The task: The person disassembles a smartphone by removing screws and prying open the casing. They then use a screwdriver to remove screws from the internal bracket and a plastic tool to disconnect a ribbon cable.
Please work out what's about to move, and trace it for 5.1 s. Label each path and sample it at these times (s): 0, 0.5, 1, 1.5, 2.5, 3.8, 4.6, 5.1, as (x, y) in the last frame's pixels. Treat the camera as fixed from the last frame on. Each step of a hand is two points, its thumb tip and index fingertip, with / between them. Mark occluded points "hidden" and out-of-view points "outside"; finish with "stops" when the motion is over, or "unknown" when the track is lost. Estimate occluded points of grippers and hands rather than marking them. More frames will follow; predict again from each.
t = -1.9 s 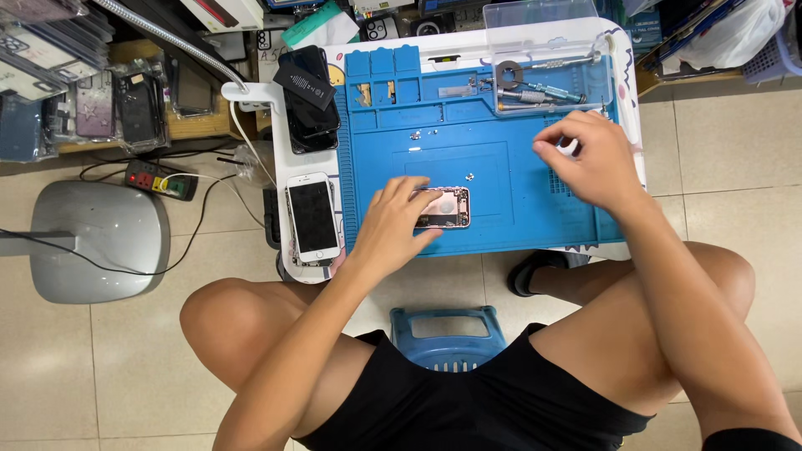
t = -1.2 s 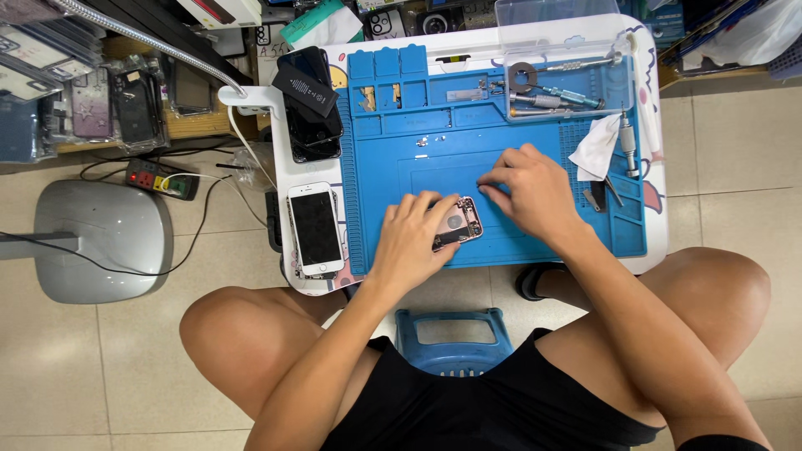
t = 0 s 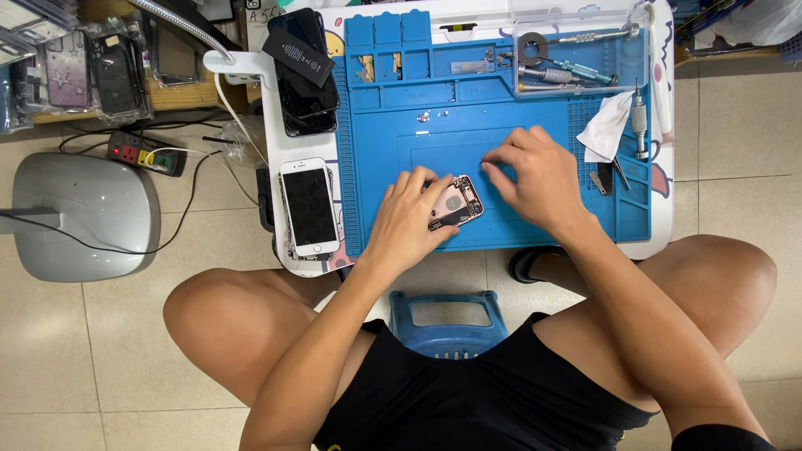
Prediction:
opened rose-gold smartphone chassis: (441, 208) (423, 214) (422, 215) (427, 210) (430, 201) stops
left hand: (452, 234)/(448, 182) (434, 239)/(433, 185) (433, 238)/(434, 186) (430, 234)/(438, 187) (441, 230)/(449, 195) (466, 217)/(467, 199) (460, 222)/(464, 193) (459, 222)/(465, 192)
right hand: (487, 165)/(491, 163) (441, 210)/(442, 210) (441, 207)/(448, 205) (447, 204)/(452, 202) (483, 202)/(487, 199) (486, 211)/(489, 204) (475, 205)/(479, 202) (477, 206)/(478, 202)

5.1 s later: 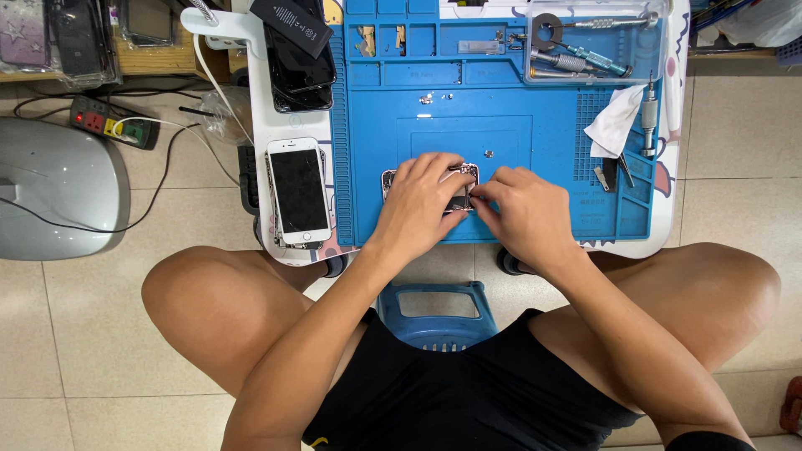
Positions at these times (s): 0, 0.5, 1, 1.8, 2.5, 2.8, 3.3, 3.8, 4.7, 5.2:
opened rose-gold smartphone chassis: (431, 188) (432, 190) (431, 190) (431, 190) (431, 190) (432, 191) (433, 190) (442, 194) (438, 180) (445, 150)
left hand: (460, 215)/(468, 183) (460, 215)/(471, 180) (460, 215)/(471, 178) (459, 216)/(471, 180) (459, 215)/(471, 179) (459, 216)/(472, 175) (432, 219)/(452, 169) (431, 219)/(464, 175) (447, 203)/(446, 200) (448, 183)/(440, 169)
right hand: (480, 198)/(481, 194) (479, 200)/(476, 197) (481, 201)/(477, 197) (478, 203)/(481, 200) (479, 202)/(478, 198) (483, 199)/(482, 193) (473, 212)/(474, 171) (465, 219)/(468, 178) (458, 215)/(470, 153) (481, 186)/(486, 144)

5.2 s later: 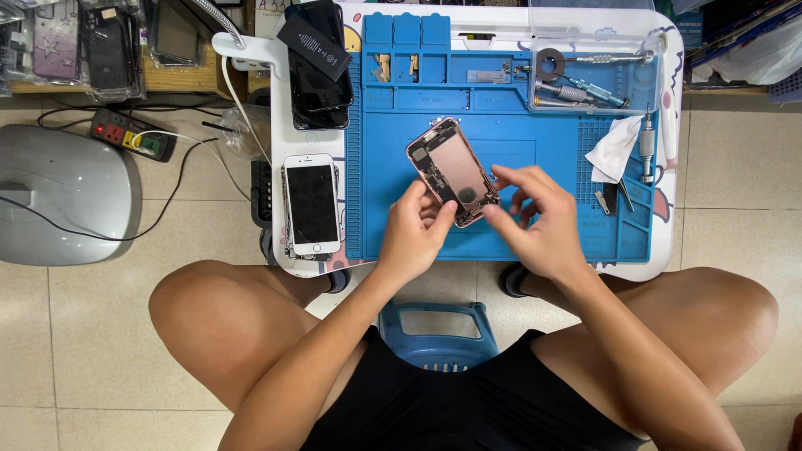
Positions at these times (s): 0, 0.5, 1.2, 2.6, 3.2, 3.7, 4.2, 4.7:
opened rose-gold smartphone chassis: (452, 173) (470, 173) (471, 172) (474, 175) (479, 179) (482, 183) (482, 191) (472, 161)
left hand: (454, 204)/(447, 190) (468, 225)/(464, 171) (464, 227)/(462, 175) (468, 235)/(467, 175) (466, 229)/(470, 182) (448, 205)/(464, 178) (447, 194)/(467, 171) (448, 194)/(452, 159)
right hand: (486, 207)/(492, 168) (487, 213)/(491, 208) (485, 209)/(490, 203) (478, 225)/(487, 206) (478, 220)/(491, 204) (470, 200)/(486, 191) (465, 196)/(475, 187) (466, 191)/(487, 166)

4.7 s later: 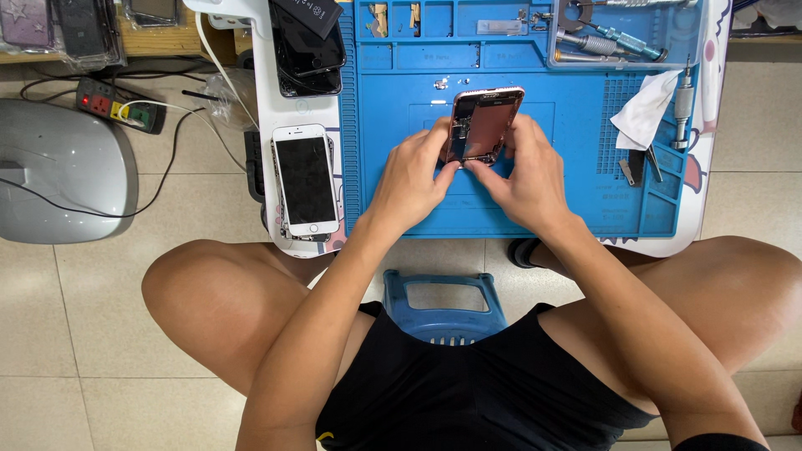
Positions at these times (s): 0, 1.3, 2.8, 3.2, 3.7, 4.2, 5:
opened rose-gold smartphone chassis: (481, 128) (484, 132) (480, 146) (476, 138) (479, 137) stops
silver precision screwdriver: (683, 106) (683, 106) hidden (687, 110) (663, 182) (627, 170) (619, 172)
left hand: (454, 166)/(459, 126) (453, 164)/(458, 143) (452, 169)/(462, 155) (453, 167)/(453, 154) (454, 166)/(454, 163) (454, 168)/(457, 158) (453, 165)/(460, 143)
right hand: (474, 161)/(499, 133) (472, 159)/(494, 141) (633, 98)/(627, 103) (679, 116)/(698, 115) (659, 182)/(667, 172) (632, 163)/(627, 160) (618, 162)/(620, 162)

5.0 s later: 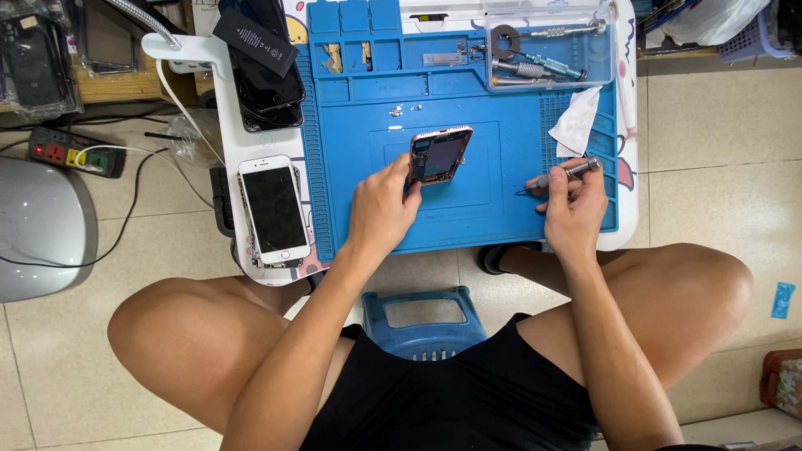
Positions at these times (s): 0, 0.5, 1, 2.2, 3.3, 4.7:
silver precision screwdriver: (560, 177) (511, 185) (466, 196) (459, 199) stops
right hand: (557, 168)/(560, 167) (511, 175)/(517, 174) (449, 189)/(454, 186) (442, 193)/(451, 190) (442, 182)/(445, 188) (443, 185)/(448, 187)

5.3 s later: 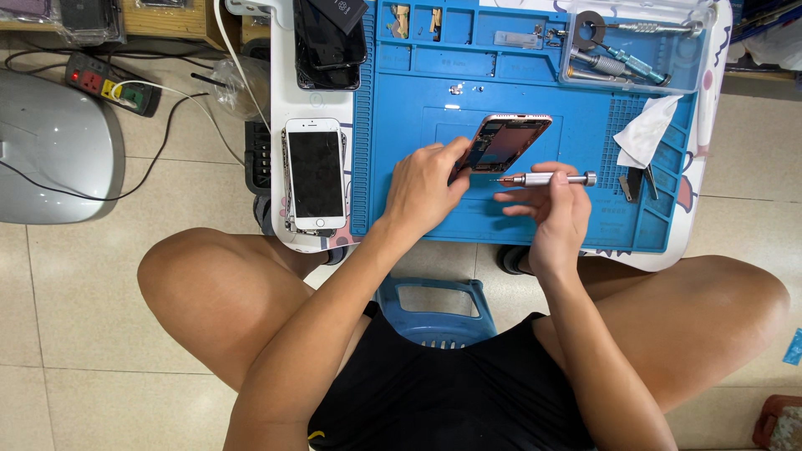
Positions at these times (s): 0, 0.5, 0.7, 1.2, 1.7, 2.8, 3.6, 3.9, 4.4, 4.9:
silver precision screwdriver: (543, 179) (539, 166) (521, 159) (517, 156) (512, 156) (505, 160) hidden hidden hidden hidden
right hand: (564, 172)/(535, 169) (524, 162)/(527, 152) (510, 157)/(519, 148) (502, 158)/(515, 154) (498, 156)/(512, 154) (484, 162)/(508, 145) (478, 150)/(482, 149) (485, 152)/(478, 155) (485, 150)/(481, 159) (477, 151)/(473, 155)

